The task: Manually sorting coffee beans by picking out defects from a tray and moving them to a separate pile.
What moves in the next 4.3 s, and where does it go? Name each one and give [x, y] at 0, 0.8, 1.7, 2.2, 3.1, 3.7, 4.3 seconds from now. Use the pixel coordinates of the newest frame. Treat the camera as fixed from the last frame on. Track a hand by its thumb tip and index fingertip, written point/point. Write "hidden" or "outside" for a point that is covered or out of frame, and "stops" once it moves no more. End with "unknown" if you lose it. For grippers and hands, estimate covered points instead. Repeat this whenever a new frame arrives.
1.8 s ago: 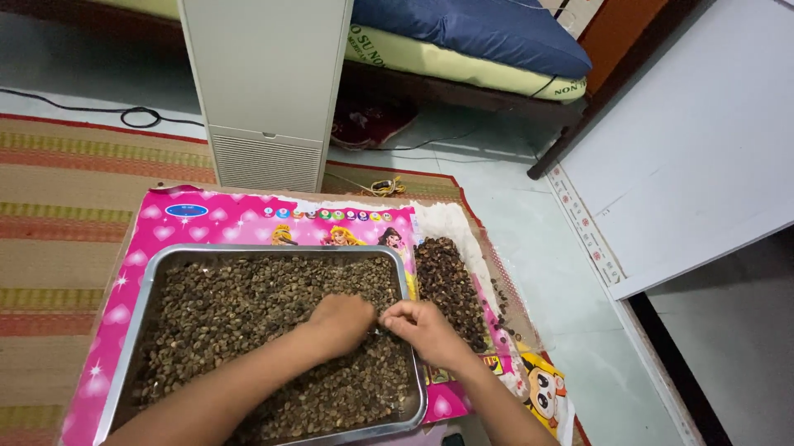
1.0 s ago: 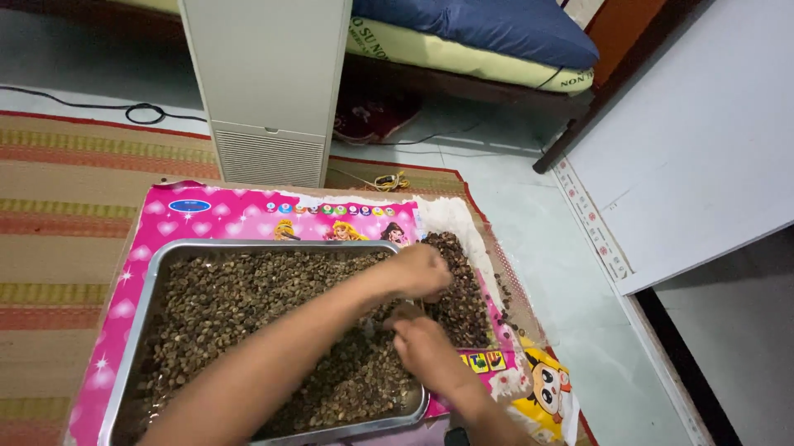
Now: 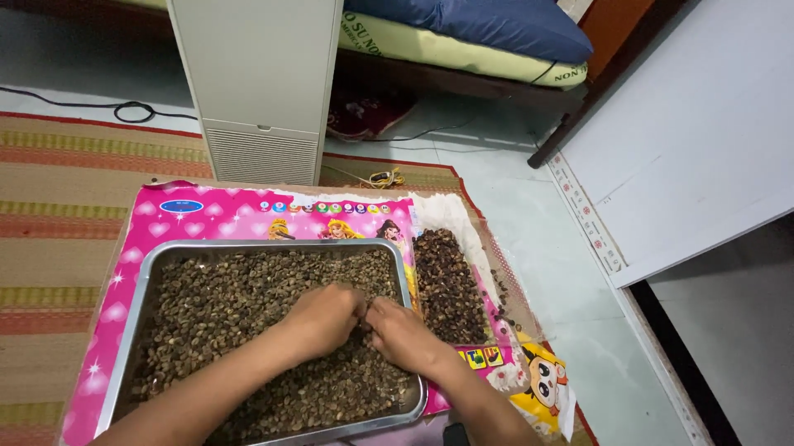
left hand: [348, 316]/[351, 318] [326, 377]/[333, 362] [265, 324]/[271, 308] [297, 286]/[302, 285] [285, 287]/[288, 283] [281, 267]/[289, 274] [306, 306]/[295, 303]
right hand: [377, 335]/[367, 321] [388, 333]/[386, 323] [387, 312]/[383, 309] [369, 317]/[370, 311] [322, 318]/[324, 307] [321, 332]/[324, 320] [358, 300]/[354, 294]

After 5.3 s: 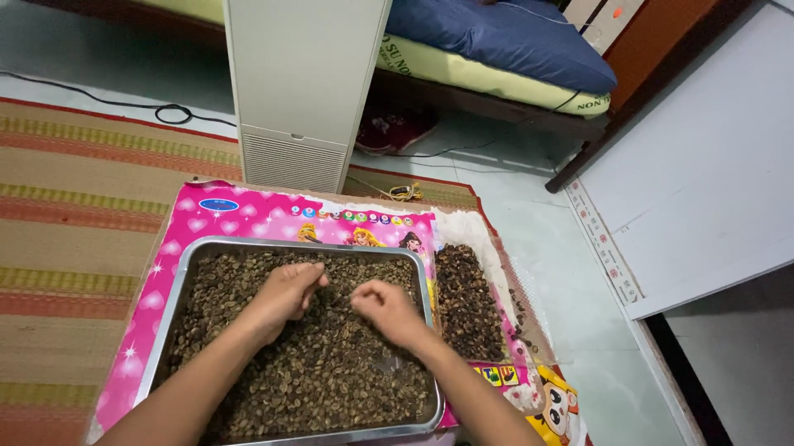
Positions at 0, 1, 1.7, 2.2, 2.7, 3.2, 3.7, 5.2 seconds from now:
left hand: [316, 266]/[326, 287] [322, 313]/[321, 312] [319, 309]/[321, 306] [305, 293]/[307, 293] [322, 317]/[312, 318] [312, 261]/[306, 288] [326, 327]/[320, 321] [320, 261]/[312, 294]
right hand: [356, 301]/[354, 295] [384, 295]/[379, 294] [374, 313]/[362, 311] [351, 309]/[351, 307] [355, 311]/[353, 318] [369, 290]/[365, 292] [345, 308]/[343, 302] [352, 314]/[345, 306]

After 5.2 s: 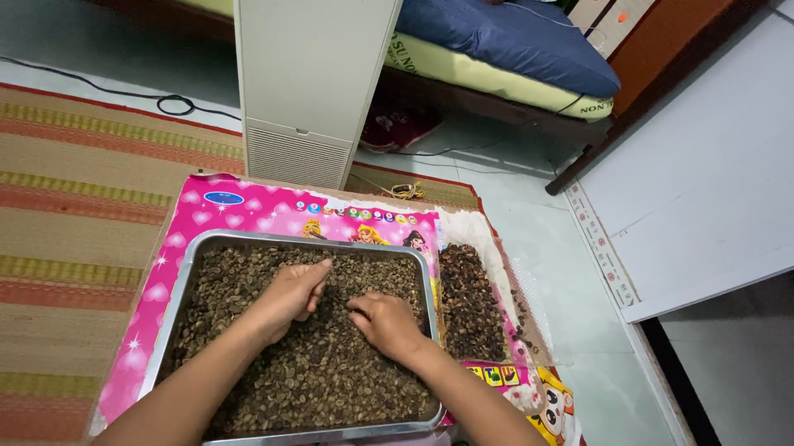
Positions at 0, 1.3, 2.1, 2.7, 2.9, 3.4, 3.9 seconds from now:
left hand: [326, 262]/[318, 294] [333, 306]/[329, 310] [363, 317]/[358, 317] [327, 266]/[329, 287] [333, 278]/[328, 304] [339, 323]/[340, 319] [357, 344]/[355, 339]
right hand: [355, 315]/[349, 307] [361, 300]/[356, 291] [403, 298]/[393, 301] [397, 294]/[393, 301] [400, 297]/[398, 304] [374, 347]/[369, 338] [437, 322]/[431, 316]

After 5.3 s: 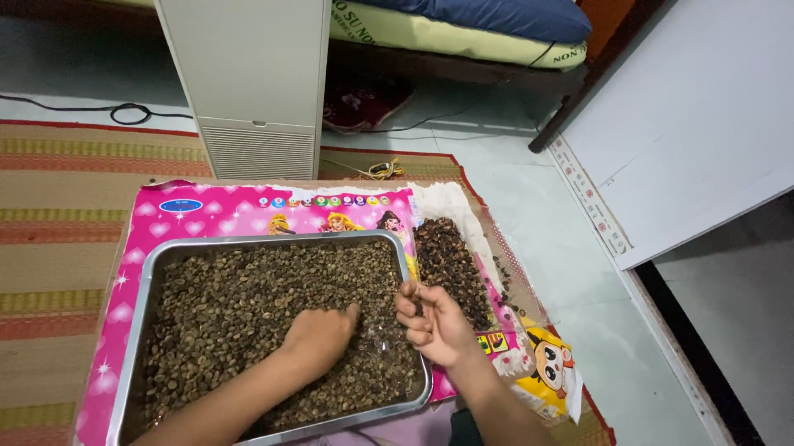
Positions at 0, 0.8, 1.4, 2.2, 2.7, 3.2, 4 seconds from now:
left hand: [338, 325]/[340, 314] [323, 284]/[334, 282] [449, 226]/[459, 242] [204, 357]/[225, 335] [204, 404]/[209, 388] [198, 391]/[203, 374] [194, 434]/[165, 381]
right hand: [417, 296]/[408, 292] [381, 332]/[375, 327] [463, 235]/[454, 234] [413, 325]/[401, 309] [323, 330]/[311, 329] [304, 335]/[292, 331] [385, 394]/[377, 356]

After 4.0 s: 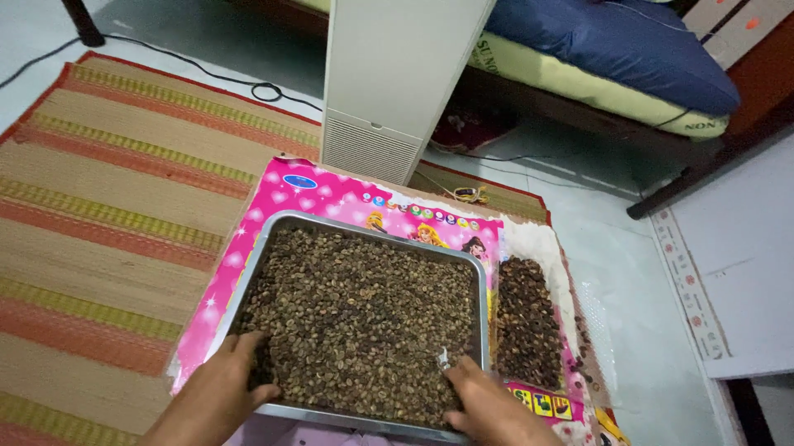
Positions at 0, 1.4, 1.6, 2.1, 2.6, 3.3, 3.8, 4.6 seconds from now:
mass of green-brown coffee beans: [357, 322] [365, 305] [374, 304] [369, 328] [372, 325] [408, 324] stops
left hand: [274, 396]/[261, 339] [288, 366]/[244, 313] [288, 363]/[247, 314] [352, 351]/[355, 320] [301, 364]/[306, 309] [364, 333]/[379, 310] [408, 337]/[409, 336] [416, 297]/[432, 311]
right hand: [453, 421]/[450, 379] [261, 280]/[264, 274] [251, 307]/[252, 299] [390, 333]/[386, 327] [435, 347]/[421, 293] [427, 345]/[419, 331] [459, 342]/[452, 333] [460, 349]/[454, 338]

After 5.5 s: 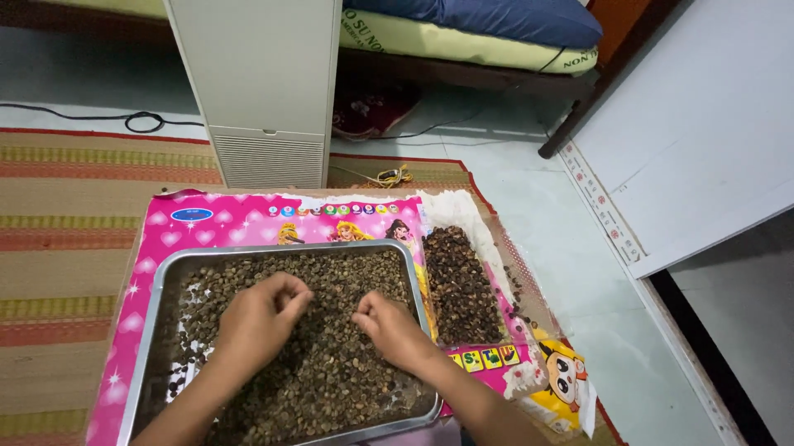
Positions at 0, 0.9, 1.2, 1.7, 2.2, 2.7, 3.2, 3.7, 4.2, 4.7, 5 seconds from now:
left hand: [303, 301]/[302, 301] [291, 411]/[288, 404] [338, 374]/[340, 367] [258, 356]/[272, 346] [281, 381]/[290, 378] [320, 390]/[317, 385] [228, 372]/[227, 381] [179, 372]/[183, 407] [180, 369]/[189, 398] [182, 368]/[190, 398] [159, 364]/[178, 376]
right hand: [357, 318]/[364, 319] [380, 351]/[384, 348] [403, 350]/[388, 341] [359, 340]/[365, 331] [356, 364]/[340, 358] [349, 367]/[339, 362] [340, 367]/[340, 368] [321, 304]/[315, 304] [354, 272]/[342, 277] [286, 296]/[285, 293] [310, 272]/[308, 281]

